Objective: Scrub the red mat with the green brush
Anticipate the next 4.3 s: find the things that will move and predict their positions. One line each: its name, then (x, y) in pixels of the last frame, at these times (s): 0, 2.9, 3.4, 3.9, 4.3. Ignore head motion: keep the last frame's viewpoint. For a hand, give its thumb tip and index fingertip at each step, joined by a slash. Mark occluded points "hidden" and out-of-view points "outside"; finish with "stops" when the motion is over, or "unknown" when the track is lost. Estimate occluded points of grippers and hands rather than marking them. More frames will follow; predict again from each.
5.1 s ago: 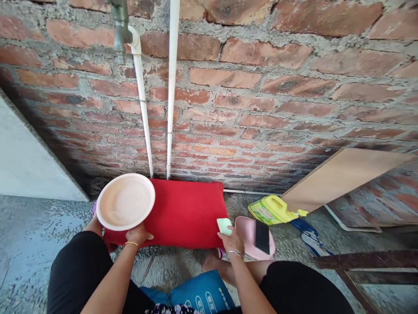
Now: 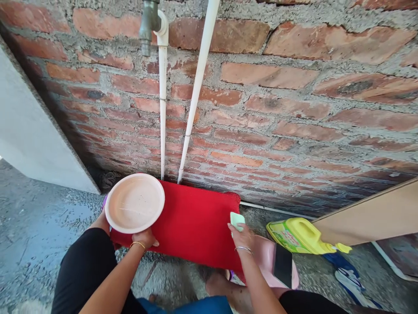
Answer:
light green scrub brush: (237, 222) (216, 269) (209, 242) (230, 243) (238, 248)
right hand: (230, 223)/(235, 224) (217, 283)/(216, 268) (209, 255)/(212, 246) (228, 250)/(233, 245) (236, 256)/(240, 252)

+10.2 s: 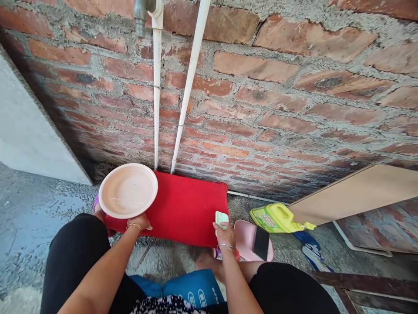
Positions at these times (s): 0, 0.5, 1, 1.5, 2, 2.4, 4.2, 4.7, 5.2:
light green scrub brush: (222, 221) (170, 215) (223, 220) (174, 212) (221, 217) (176, 210) (190, 207) (198, 205) (206, 207)
right hand: (214, 222)/(219, 223) (170, 225)/(171, 218) (216, 220)/(220, 223) (173, 222)/(174, 217) (214, 218)/(218, 220) (175, 219)/(177, 214) (187, 214)/(190, 211) (195, 212)/(198, 210) (200, 210)/(204, 210)

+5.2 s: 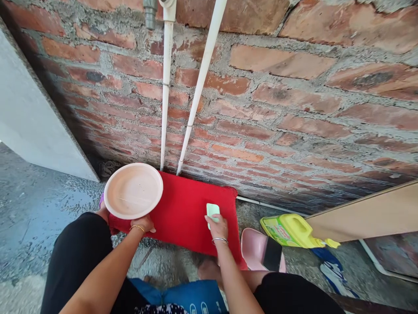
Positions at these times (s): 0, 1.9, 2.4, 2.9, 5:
light green scrub brush: (213, 213) (243, 242) (165, 219) (224, 231) hidden
right hand: (206, 216)/(210, 216) (233, 240)/(236, 244) (164, 230)/(167, 224) (214, 230)/(220, 232) unknown

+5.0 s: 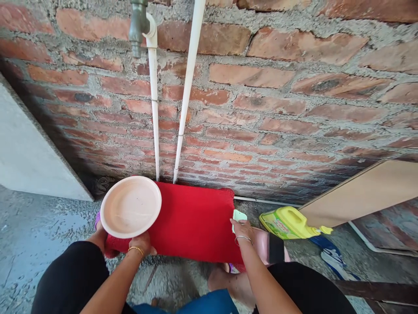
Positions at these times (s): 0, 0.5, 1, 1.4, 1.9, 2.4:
light green scrub brush: hidden (168, 206) (177, 198) (184, 193) (210, 194) (193, 191)

